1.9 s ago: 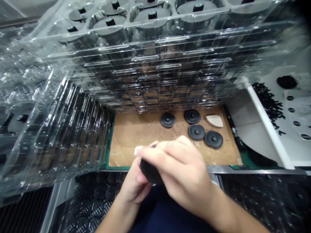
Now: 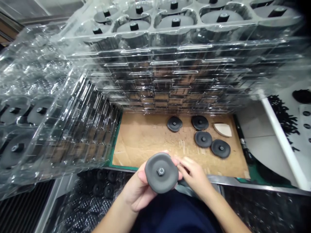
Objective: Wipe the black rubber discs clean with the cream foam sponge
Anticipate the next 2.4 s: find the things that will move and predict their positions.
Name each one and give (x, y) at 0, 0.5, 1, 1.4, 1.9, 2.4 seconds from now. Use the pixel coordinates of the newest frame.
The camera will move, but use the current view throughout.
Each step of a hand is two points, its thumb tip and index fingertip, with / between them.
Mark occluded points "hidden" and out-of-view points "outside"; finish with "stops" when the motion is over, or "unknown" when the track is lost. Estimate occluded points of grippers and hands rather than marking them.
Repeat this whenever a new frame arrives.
black rubber disc: (161, 173) (165, 178) (160, 185) (154, 164) (158, 174) (158, 168)
cream foam sponge: (174, 168) (170, 164) (163, 161) (157, 159) (150, 157) (177, 152)
left hand: (148, 175)/(169, 154) (155, 182)/(171, 161) (151, 183)/(163, 154) (143, 175)/(153, 148) (156, 172)/(159, 152) (144, 176)/(159, 148)
right hand: (180, 160)/(175, 156) (168, 167)/(155, 166) (164, 164)/(149, 166) (174, 156)/(168, 153) (158, 168)/(146, 159) (178, 151)/(172, 147)

